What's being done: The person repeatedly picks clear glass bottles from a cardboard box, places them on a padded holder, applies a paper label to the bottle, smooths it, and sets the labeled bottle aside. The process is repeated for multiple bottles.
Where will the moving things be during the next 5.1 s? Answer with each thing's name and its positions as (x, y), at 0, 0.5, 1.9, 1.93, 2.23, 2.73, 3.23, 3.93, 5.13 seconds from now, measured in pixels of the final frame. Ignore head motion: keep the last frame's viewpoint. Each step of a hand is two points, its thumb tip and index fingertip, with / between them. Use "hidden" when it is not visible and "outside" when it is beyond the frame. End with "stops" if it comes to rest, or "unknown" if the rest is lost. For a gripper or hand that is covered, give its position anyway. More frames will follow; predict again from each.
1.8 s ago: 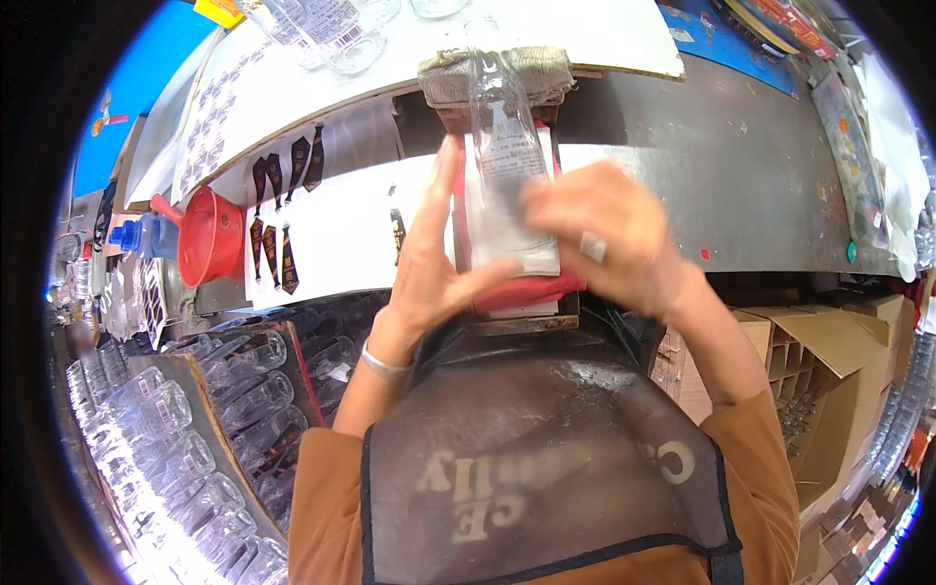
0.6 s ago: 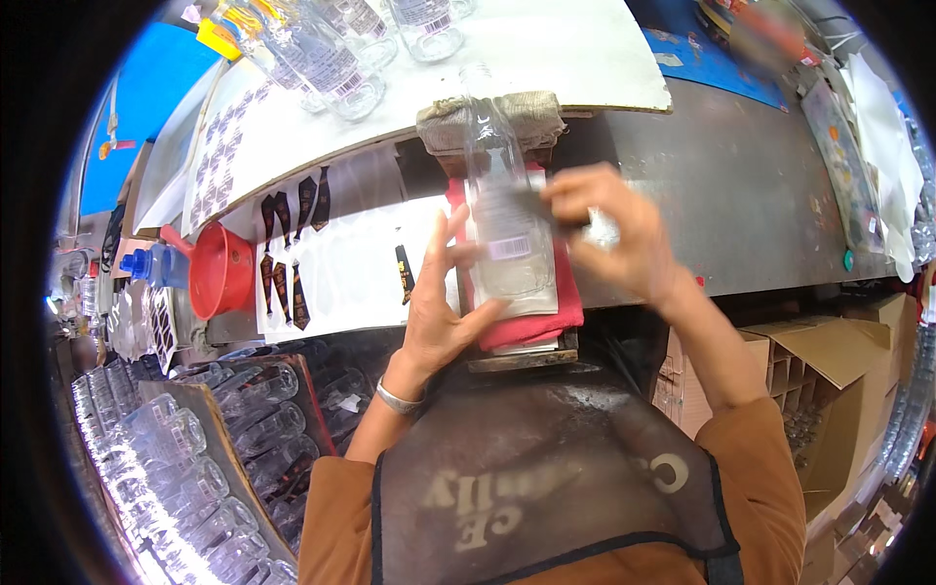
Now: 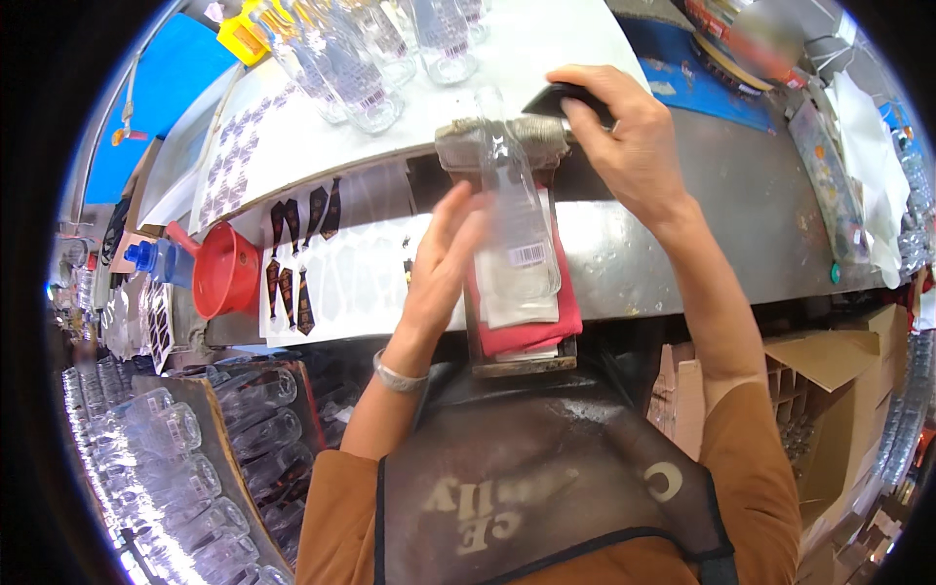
clear glass bottle: (513, 205) (577, 202) hidden hidden hidden hidden hidden hidden hidden
clear glass bottle: hidden hidden hidden hidden (736, 463) (788, 498) (746, 369) (538, 245) (514, 219)
clear glass bottle: hidden hidden hidden hidden hidden hidden hidden (813, 472) (715, 205)
black rubber squeegee: (563, 101) (645, 238) hidden hidden hidden hidden (716, 500) hidden (731, 295)
left hand: (475, 217)/(468, 188) (525, 266)/(496, 190) (636, 290)/(650, 243) (656, 305)/(669, 257) (712, 364)/(721, 325) (726, 406)/(760, 372) (721, 412)/(763, 352) (558, 242)/(537, 190) (521, 230)/(480, 182)
right hand: (565, 114)/(548, 92) (590, 123)/(586, 106) (827, 403)/(839, 404) (821, 422)/(829, 426) (749, 454)/(755, 459) (805, 493)/(809, 495) (734, 477)/(742, 484) (831, 492)/(838, 489) (749, 221)/(765, 193)

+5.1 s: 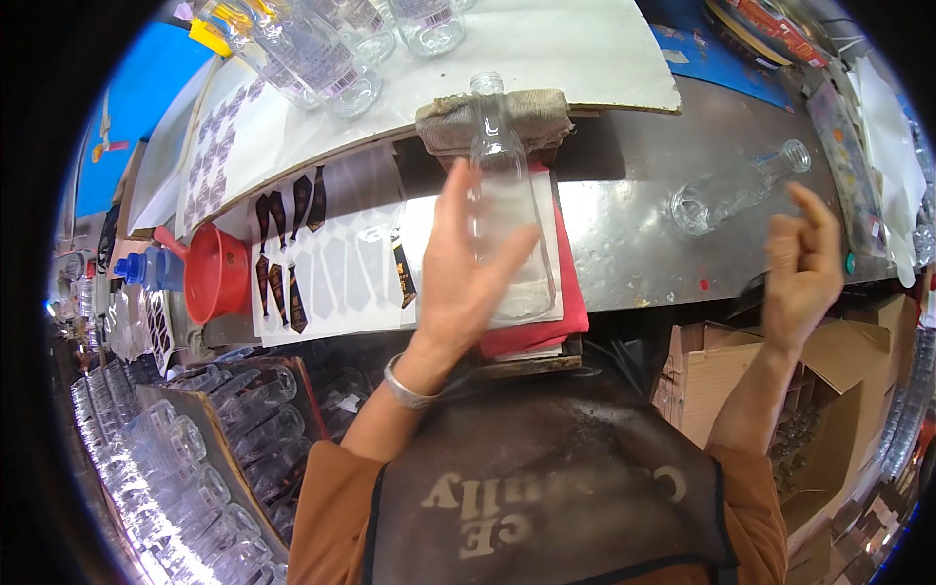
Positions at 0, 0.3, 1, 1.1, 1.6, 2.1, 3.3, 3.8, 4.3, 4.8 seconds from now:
black rubber squeegee: (749, 297) hidden hidden hidden (615, 351) (637, 339) (566, 307) (563, 300) (582, 319) (578, 324)
black tie-shaped label: (317, 202) (317, 202) (317, 202) (317, 202) (328, 244) (351, 303) (509, 255) (509, 252) (505, 223) (505, 217)
left hand: (513, 222)/(465, 167) (487, 215)/(468, 166) (501, 212)/(473, 165) (503, 214)/(477, 164) (387, 288)/(340, 258) (355, 331)/(355, 324) (501, 241)/(501, 180) (497, 236)/(497, 173) (489, 256)/(458, 184) (506, 262)/(464, 188)
right hand: (772, 215)/(790, 184) (552, 269)/(554, 219) (543, 292)/(543, 231) (552, 290)/(551, 231) (593, 264)/(591, 232) (617, 256)/(614, 233) (514, 230)/(527, 178) (512, 221)/(523, 177) (530, 241)/(529, 207) (526, 249)/(526, 205)

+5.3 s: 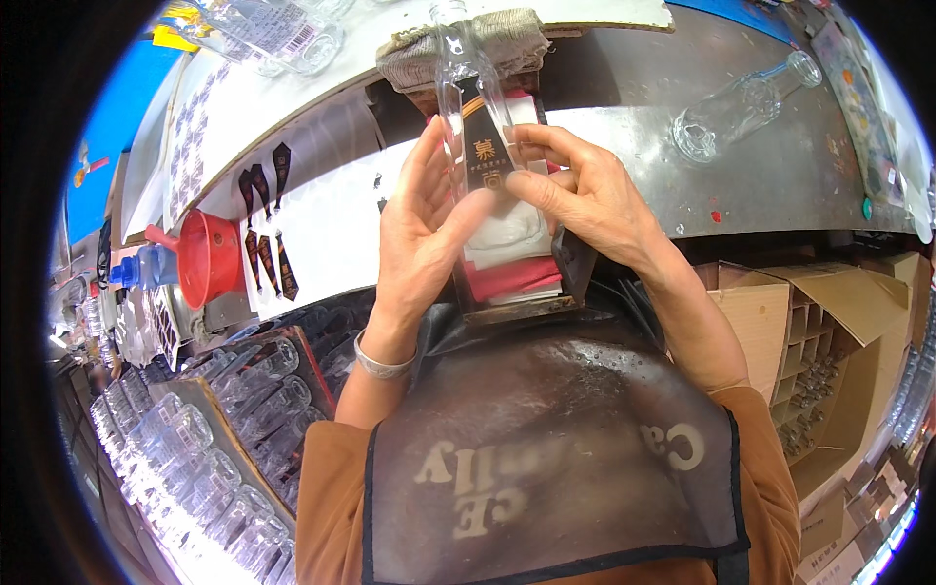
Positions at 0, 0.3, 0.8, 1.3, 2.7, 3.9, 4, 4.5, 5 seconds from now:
black rubber squeegee: (575, 260) (612, 160) (476, 79) (562, 104) (561, 145) (480, 35) (475, 6) (477, 234) (536, 254)
black tie-shaped label: (484, 146) (489, 157) (488, 167) (489, 159) (489, 166) (490, 163) (488, 163) (489, 144) (512, 156)
left hand: (489, 195)/(441, 125) (494, 199)/(440, 125) (499, 200)/(441, 123) (440, 76)/(457, 107) (443, 79)/(485, 99) (392, 79)/(463, 95) (383, 82)/(452, 93) (352, 124)/(407, 123) (490, 263)/(408, 151)
right hand: (511, 182)/(512, 135) (619, 92)/(592, 98) (482, 60)/(457, 30) (572, 68)/(546, 68) (464, 60)/(511, 115) (485, 22)/outside (475, 4)/outside (523, 252)/(482, 245) (554, 247)/(521, 232)

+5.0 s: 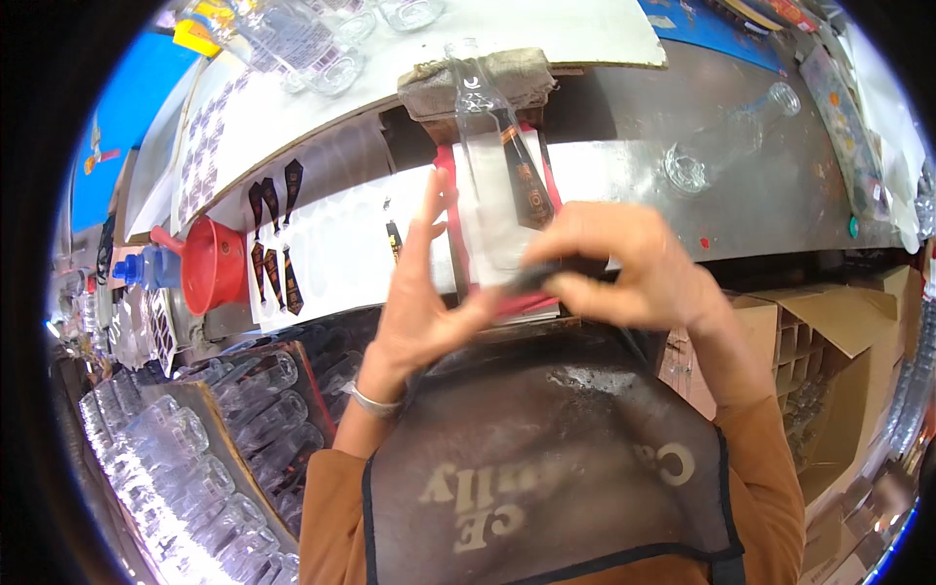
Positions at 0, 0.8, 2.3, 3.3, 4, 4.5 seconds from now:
clear glass bottle: (499, 173) (488, 168) (506, 152) (500, 155) (499, 160) (497, 163)
black rubber squeegee: (544, 275) (531, 266) hidden hidden (605, 268) (591, 271)
black tie-shaped label: (526, 183) (492, 190) (501, 169) (501, 166) hidden hidden
clear barcode label: hidden hidden hidden (369, 120) (508, 173) (505, 176)
left hand: (497, 283)/(426, 172) (500, 268)/(450, 166) (480, 238)/(420, 152) (386, 180)/(369, 120) (491, 199)/(485, 127) (507, 208)/(485, 133)
right hand: (560, 269)/(532, 254) (558, 279)/(532, 266) (573, 216)/(574, 192) (552, 257)/(551, 178) (558, 173)/(542, 162) (533, 191)/(529, 165)

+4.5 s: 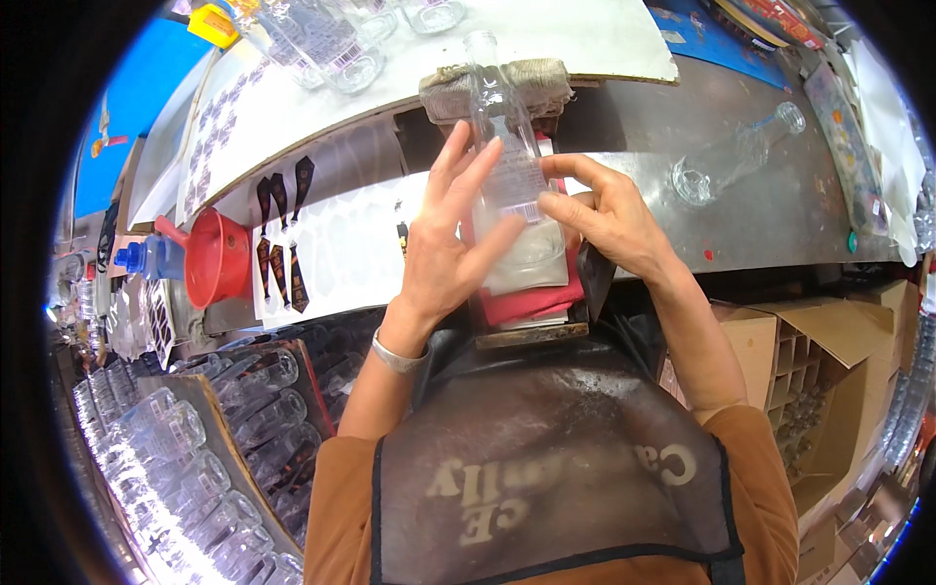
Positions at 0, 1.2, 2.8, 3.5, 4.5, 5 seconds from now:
clear glass bottle: (509, 173) (506, 175) (527, 174) (510, 165) (526, 170) outside
black rubber squeegee: (595, 278) (588, 271) (466, 115) (512, 285) (621, 151) outside
clear barcode label: (515, 186) (507, 181) (540, 179) (519, 194) (535, 210) outside
left hand: (516, 216)/(497, 143) (514, 212)/(503, 146) (550, 269)/(449, 160) (531, 272)/(459, 165) (485, 135)/(510, 128) (464, 189)/(466, 139)
right hand: (541, 200)/(537, 175) (533, 200)/(536, 165) (488, 124)/(476, 104) (545, 222)/(533, 202) (582, 107)/(567, 93) unknown

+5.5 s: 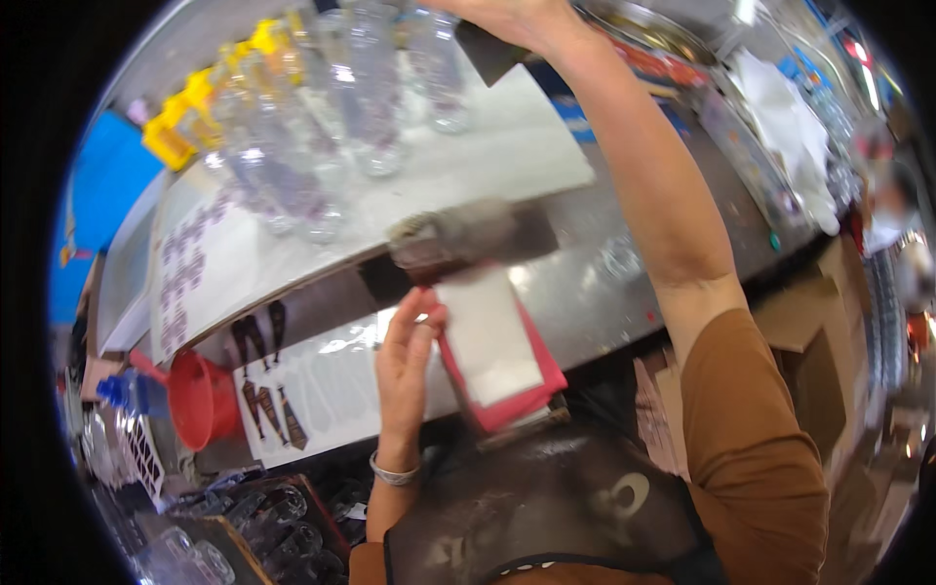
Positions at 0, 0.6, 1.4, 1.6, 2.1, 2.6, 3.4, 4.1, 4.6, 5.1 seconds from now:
clear glass bottle: (437, 66) (455, 94) stops
clear glass bottle: (622, 256) (668, 255) (477, 298) (476, 297) (472, 298) (474, 296) (484, 297) (483, 290) stops
black rubber squeegee: (490, 51) (666, 274) (555, 373) (588, 388) hidden hidden (580, 365) (552, 341) stops
black tie-shaped label: (276, 325) (276, 325) (276, 325) (276, 325) (294, 359) (342, 385) (485, 286) (498, 317) stops
left hand: (423, 324)/(419, 291) (480, 334)/(470, 293) (476, 297)/(444, 264) (421, 300)/(378, 270) (356, 337)/(327, 328) (395, 423)/(362, 390) (476, 319)/(478, 308) (483, 311)/(463, 259) stops
right hand: outside (643, 206)/(646, 194) (513, 334)/(506, 276) (541, 332)/(530, 289) (537, 317)/(526, 303) (542, 313)/(532, 305) (556, 316)/(546, 303) (505, 272)/(497, 272) (488, 283)/(494, 269) (487, 284)/(490, 271)

